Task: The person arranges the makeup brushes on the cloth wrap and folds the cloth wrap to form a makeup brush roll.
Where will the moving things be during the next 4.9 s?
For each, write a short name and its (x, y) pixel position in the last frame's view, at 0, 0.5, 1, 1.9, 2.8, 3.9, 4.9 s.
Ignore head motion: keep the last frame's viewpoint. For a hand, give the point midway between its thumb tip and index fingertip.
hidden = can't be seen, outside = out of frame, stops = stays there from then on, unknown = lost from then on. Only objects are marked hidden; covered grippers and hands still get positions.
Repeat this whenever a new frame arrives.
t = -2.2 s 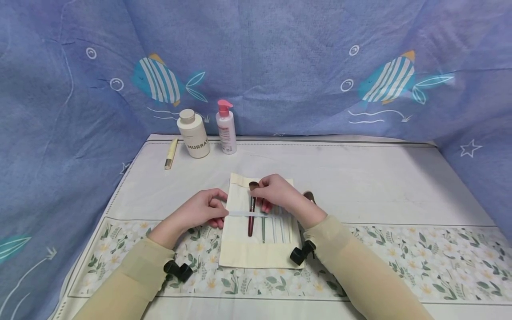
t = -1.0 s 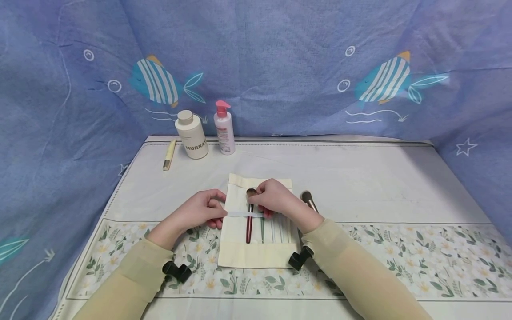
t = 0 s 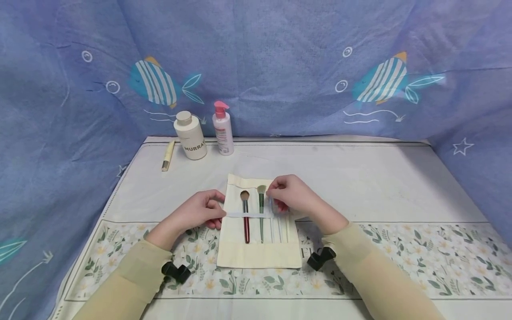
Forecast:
cream-handled makeup brush: (310, 203) (310, 203) (318, 220) (317, 219) (319, 212) (308, 197) (293, 193)
right hand: (268, 196) (302, 192) (313, 209) (314, 210) (316, 198) (307, 184) (293, 178)

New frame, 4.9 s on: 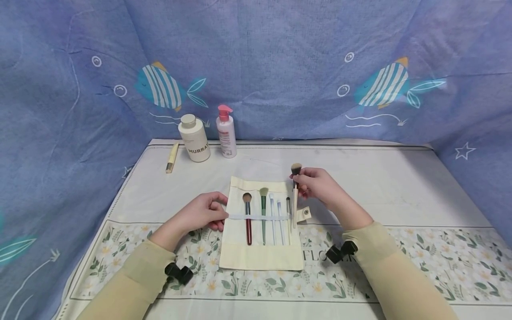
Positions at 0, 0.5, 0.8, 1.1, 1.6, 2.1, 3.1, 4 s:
cream-handled makeup brush: (295, 195) (292, 194) (289, 195) (287, 195) (282, 195) (276, 197) (271, 197) (263, 196)
right hand: (295, 180) (292, 180) (290, 179) (288, 179) (282, 179) (278, 181) (273, 180) (265, 178)

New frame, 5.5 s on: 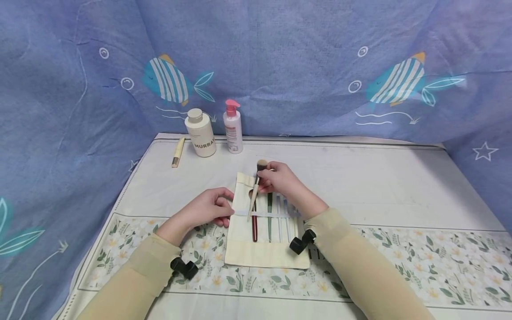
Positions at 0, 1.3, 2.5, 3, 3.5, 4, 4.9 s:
cream-handled makeup brush: (254, 191) (254, 187) (249, 191) (247, 195) (246, 197) (245, 198) (243, 203)
right hand: (261, 174) (261, 171) (254, 177) (253, 180) (251, 182) (250, 184) (250, 188)

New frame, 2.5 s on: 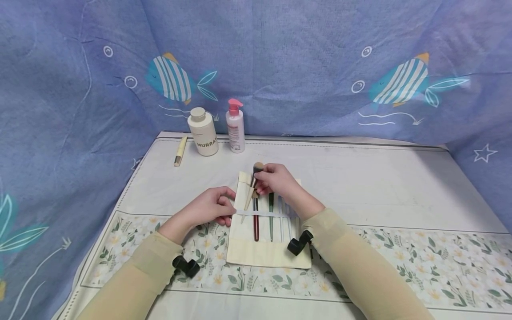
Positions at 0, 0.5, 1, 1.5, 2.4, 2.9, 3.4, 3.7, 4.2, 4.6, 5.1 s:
cream-handled makeup brush: (251, 190) (249, 194) (248, 196) (247, 198) (245, 203) (244, 206) (244, 208) (244, 208) (244, 211) stops
right hand: (257, 176) (255, 179) (253, 182) (252, 184) (252, 188) (252, 190) (253, 192) (252, 194) (251, 196) (250, 198) (247, 200)

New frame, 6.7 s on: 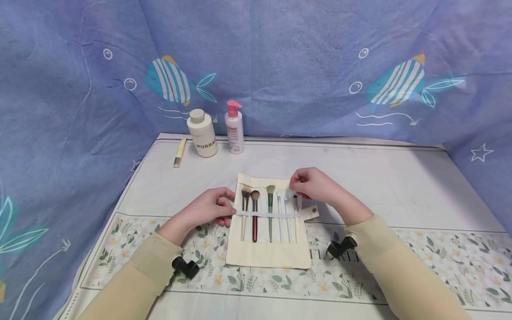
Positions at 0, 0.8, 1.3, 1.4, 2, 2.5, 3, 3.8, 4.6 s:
cream cloth brush wrap: (268, 222) (268, 222) (268, 222) (268, 222) (271, 222) (273, 222) (273, 222) (277, 226) (278, 229)
red-handled makeup brush: (255, 216) (255, 216) (255, 217) (255, 217) (257, 216) (259, 217) (259, 218) (264, 223) (265, 225)
cream-handled makeup brush: (244, 214) (244, 214) (244, 214) (244, 214) (245, 215) (248, 217) (248, 218) (253, 226) (253, 228)
left hand: (236, 206) (236, 206) (237, 205) (236, 205) (237, 207) (238, 212) (237, 212) (239, 222) (238, 197)
right hand: (291, 188) (306, 206) (307, 219) (307, 218) (307, 212) (305, 213) (306, 214) (311, 217) (324, 231)

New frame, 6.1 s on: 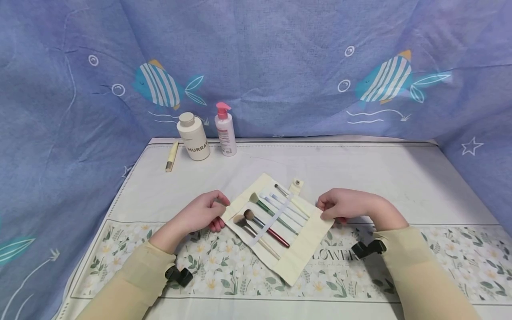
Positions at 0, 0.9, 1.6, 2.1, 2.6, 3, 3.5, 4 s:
cream cloth brush wrap: (276, 227) (279, 222) (281, 222) (283, 222) stops
red-handled makeup brush: (266, 228) (271, 228) (276, 230) (280, 230) stops
cream-handled makeup brush: (256, 236) (263, 239) (271, 243) (277, 244) (279, 244) (278, 243) (278, 243) (279, 238)
left hand: (225, 208) (229, 224) (233, 238) (237, 254) (236, 251) (237, 251) (235, 246) (236, 237)
right hand: (325, 219) (321, 205) (319, 196) (318, 189) (319, 189) (312, 206) (314, 252) (321, 245)

